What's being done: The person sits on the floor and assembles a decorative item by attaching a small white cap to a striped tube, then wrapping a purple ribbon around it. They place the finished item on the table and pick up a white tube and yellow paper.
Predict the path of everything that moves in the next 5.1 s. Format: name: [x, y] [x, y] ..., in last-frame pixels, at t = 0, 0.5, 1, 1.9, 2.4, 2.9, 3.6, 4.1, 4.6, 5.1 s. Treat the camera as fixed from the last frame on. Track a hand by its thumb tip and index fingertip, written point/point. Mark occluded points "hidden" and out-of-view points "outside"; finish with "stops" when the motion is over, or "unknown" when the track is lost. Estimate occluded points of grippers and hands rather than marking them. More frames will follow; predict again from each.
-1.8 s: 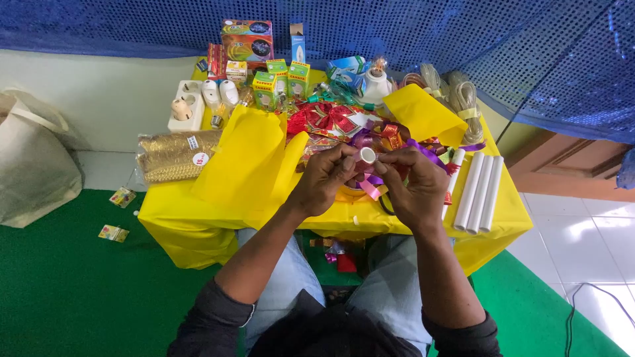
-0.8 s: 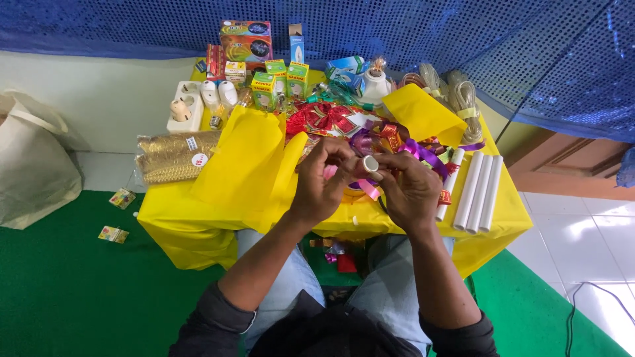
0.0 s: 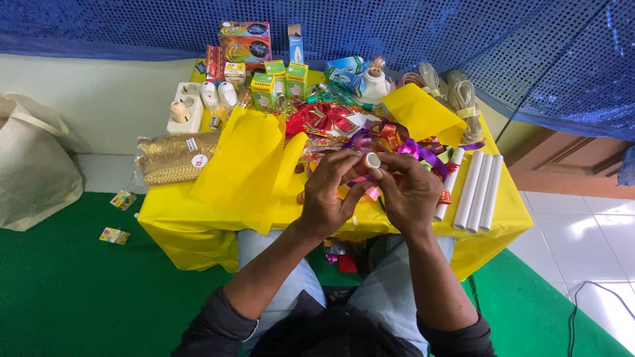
yellow and pink striped tube: [354, 178] [351, 175] [349, 181] [337, 208] [339, 216] [340, 223] [344, 219] [347, 218] [351, 217] [355, 219]
left hand: [369, 183]/[362, 156] [362, 172]/[368, 145] [361, 175]/[369, 148] [346, 169]/[359, 151] [348, 180]/[365, 167] [352, 187]/[363, 179] [349, 186]/[365, 184] [352, 192]/[365, 186] [353, 193]/[362, 178] [351, 191]/[367, 183]
right hand: [374, 166]/[381, 156] [383, 166]/[388, 154] [381, 169]/[387, 157] [378, 175]/[381, 160] [383, 176]/[386, 169] [378, 180]/[382, 173] [376, 183]/[379, 177] [371, 192]/[376, 178] [368, 190]/[369, 184] [366, 187]/[376, 179]

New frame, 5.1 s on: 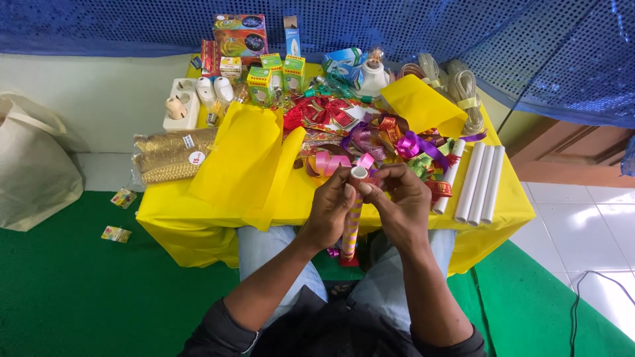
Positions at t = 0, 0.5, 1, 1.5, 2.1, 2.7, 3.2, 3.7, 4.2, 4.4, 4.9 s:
left hand: [348, 187]/[365, 179] [355, 191]/[372, 183] [331, 171]/[345, 167] [332, 175]/[345, 164] [345, 193]/[346, 165] [331, 209]/[338, 190] [333, 211]/[342, 194] [333, 209]/[340, 191] [331, 207]/[336, 184] [332, 209]/[336, 194] [331, 199]/[334, 192]
right hand: [363, 183]/[373, 174] [357, 195]/[374, 166] [349, 199]/[364, 175] [344, 201]/[348, 170] [351, 207]/[344, 181] [347, 218]/[332, 195] [348, 219]/[331, 196] [350, 220]/[335, 197] [347, 220]/[331, 198] stops

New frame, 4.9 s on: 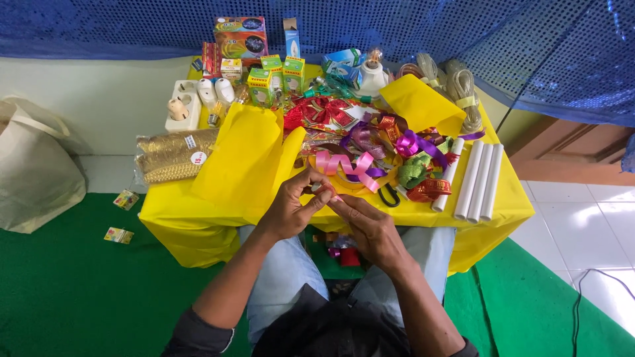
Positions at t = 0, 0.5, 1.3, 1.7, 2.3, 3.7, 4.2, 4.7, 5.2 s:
yellow and pink striped tube: [341, 214] [343, 210] [346, 216] [339, 206] [337, 209] [319, 230] stops
left hand: [330, 197]/[334, 190] [332, 191]/[322, 172] [325, 174]/[314, 154] [321, 154]/[312, 137] [329, 168]/[316, 161] [336, 179]/[322, 175] [346, 195]/[335, 186] [347, 199]/[337, 189] [347, 201]/[337, 191]
right hand: [346, 216]/[328, 199] [343, 212]/[339, 196] [360, 202]/[358, 179] [345, 216]/[340, 191] [341, 220]/[341, 195] [363, 216]/[362, 203] [356, 217]/[355, 211] [361, 201]/[356, 197] [353, 199]/[347, 197]

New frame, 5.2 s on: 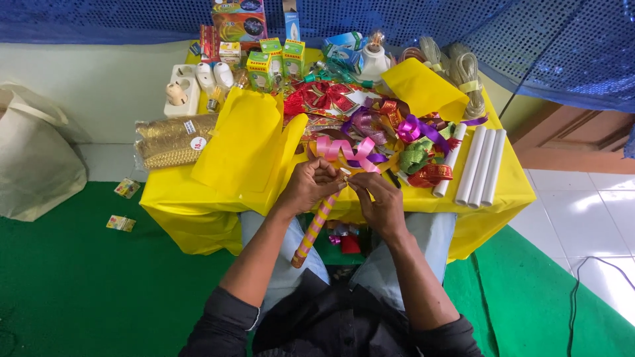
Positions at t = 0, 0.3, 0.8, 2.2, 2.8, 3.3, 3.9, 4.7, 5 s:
yellow and pink striped tube: [319, 218] [320, 219] [319, 219] [324, 222] [329, 217] [332, 213] [341, 196] stops
left hand: [346, 185]/[336, 176] [346, 186]/[336, 177] [346, 188]/[335, 178] [343, 181]/[334, 169] [337, 174]/[326, 161] [333, 170]/[323, 160] [334, 156]/[321, 152] [330, 144]/[324, 150] [346, 167]/[333, 156]
right hand: [353, 183]/[347, 181] [355, 183]/[348, 182] [354, 182]/[345, 182] [354, 180]/[342, 177] [349, 184]/[347, 172] [333, 196]/[340, 167] [338, 190]/[348, 155] [340, 190]/[349, 155] [342, 189]/[353, 154]

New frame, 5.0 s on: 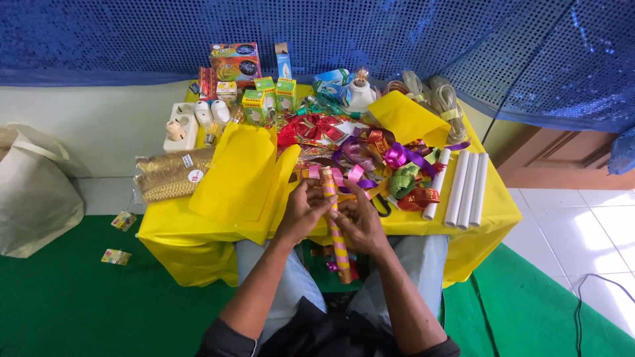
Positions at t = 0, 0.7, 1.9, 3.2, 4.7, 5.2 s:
yellow and pink striped tube: [335, 224] [322, 194] [305, 190] [309, 193] stops
left hand: [337, 194]/[325, 184] [312, 170]/[310, 163] [302, 183]/[304, 172] [304, 184]/[313, 175] [306, 186]/[312, 174] [309, 189]/[315, 178]
right hand: [335, 215]/[344, 181] [332, 220]/[333, 193] stops

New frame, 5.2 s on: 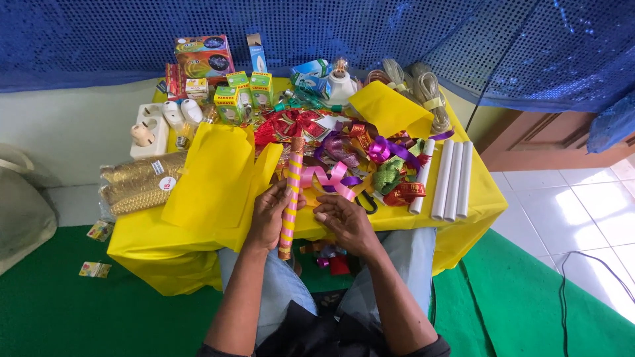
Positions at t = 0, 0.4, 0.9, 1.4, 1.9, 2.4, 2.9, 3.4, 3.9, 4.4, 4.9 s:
yellow and pink striped tube: [292, 197] [297, 202] [312, 211] [310, 212] [300, 203] [288, 198] [293, 201] [293, 199] stops
red and gold ribbon: [360, 135] [360, 135] [360, 135] [360, 135] [360, 135] [360, 135] [360, 135] [360, 135] [360, 135] [354, 127] [349, 124]
left hand: [290, 192]/[295, 180] [297, 194]/[302, 182] [320, 216]/[314, 201] [315, 210]/[317, 205] [299, 192]/[308, 193] [281, 182]/[287, 176] [287, 187]/[296, 182] [286, 189]/[290, 178] [278, 185]/[285, 174] [280, 185]/[288, 175] [279, 185]/[289, 178]
right hand: [319, 216]/[317, 198] [318, 216]/[317, 198] [319, 211]/[315, 203] [320, 206]/[316, 205] [320, 212]/[319, 199] [318, 213]/[316, 200] [318, 214]/[316, 201] [317, 213]/[316, 201] [360, 148]/[355, 135] [347, 141]/[346, 130] [355, 109]/[349, 105]

